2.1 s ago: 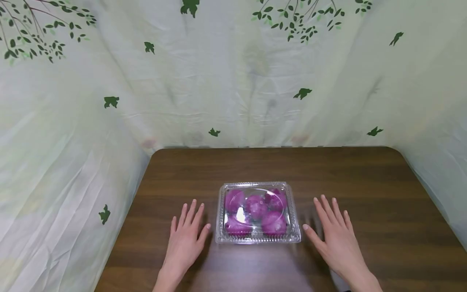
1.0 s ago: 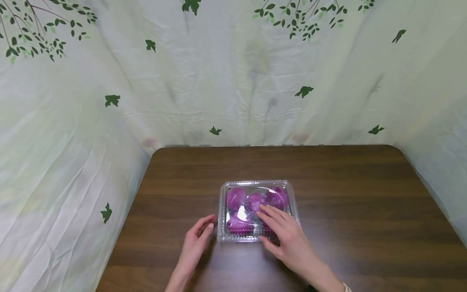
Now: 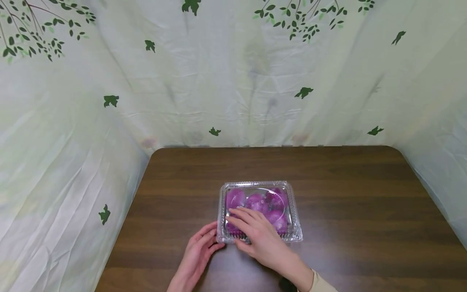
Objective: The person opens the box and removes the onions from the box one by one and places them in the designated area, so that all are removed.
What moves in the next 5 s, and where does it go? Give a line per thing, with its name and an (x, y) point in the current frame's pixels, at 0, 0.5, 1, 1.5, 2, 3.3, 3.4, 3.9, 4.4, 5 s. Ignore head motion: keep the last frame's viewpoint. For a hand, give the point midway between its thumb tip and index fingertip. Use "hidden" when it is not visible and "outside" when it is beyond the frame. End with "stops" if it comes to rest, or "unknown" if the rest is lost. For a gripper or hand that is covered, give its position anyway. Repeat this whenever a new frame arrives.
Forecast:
right hand: (222, 230) (212, 235) (211, 237) (211, 236) (211, 239) (212, 238) (212, 238) (211, 238) (210, 233) (225, 227)

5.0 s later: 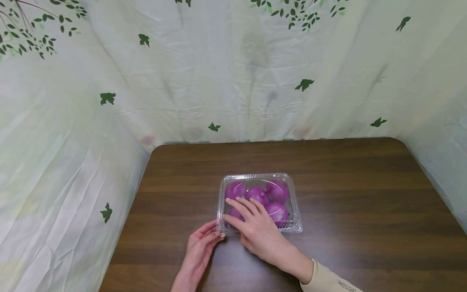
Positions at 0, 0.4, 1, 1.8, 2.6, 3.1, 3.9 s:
left hand: (213, 226) (213, 227) (214, 226) (214, 226) (214, 225) (218, 217) (227, 209)
right hand: (226, 224) (241, 221) (257, 220) (267, 217) (274, 212) (278, 207) (285, 166)

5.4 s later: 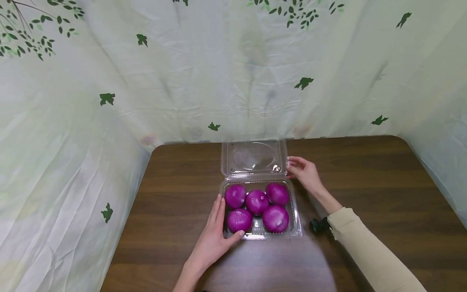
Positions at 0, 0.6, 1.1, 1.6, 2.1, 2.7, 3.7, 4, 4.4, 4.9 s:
right hand: (280, 162) (280, 166) (284, 169) (284, 184) (279, 200) (268, 217) (261, 217) stops

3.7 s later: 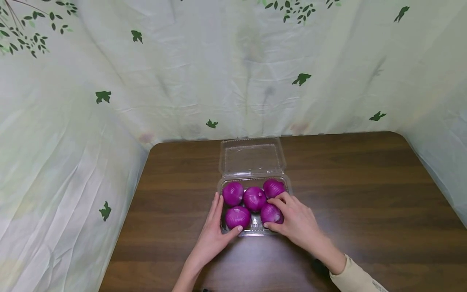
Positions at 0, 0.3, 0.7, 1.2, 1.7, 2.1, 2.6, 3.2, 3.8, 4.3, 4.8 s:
purple onion: (273, 214) (272, 214) (273, 214) (273, 215) (275, 215) (275, 216) (274, 217) (274, 214) (277, 209) (285, 201) (298, 192)
right hand: (259, 214) (258, 214) (259, 213) (260, 214) (260, 214) (262, 215) (260, 216) (265, 215) (271, 210) (281, 205) (295, 196)

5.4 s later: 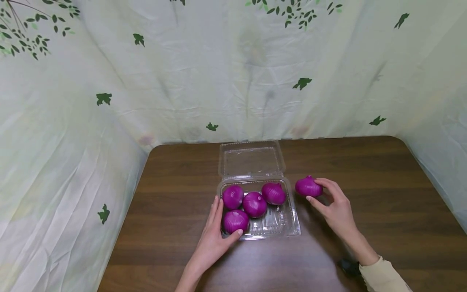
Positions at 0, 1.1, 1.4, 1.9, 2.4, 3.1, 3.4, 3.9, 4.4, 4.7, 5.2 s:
right hand: (304, 190) (312, 191) (311, 192) (312, 193) (313, 191) (288, 196) (278, 196) (266, 197) stops

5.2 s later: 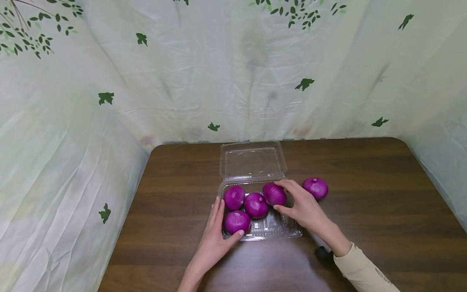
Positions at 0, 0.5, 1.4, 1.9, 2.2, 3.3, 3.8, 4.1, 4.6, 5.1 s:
purple onion: (275, 194) (279, 192) (299, 190) (317, 188) (332, 188) (341, 187) stops
right hand: (267, 196) (271, 194) (292, 193) (311, 191) (324, 189) (330, 188) (329, 189) (329, 188) (326, 191) (308, 195)

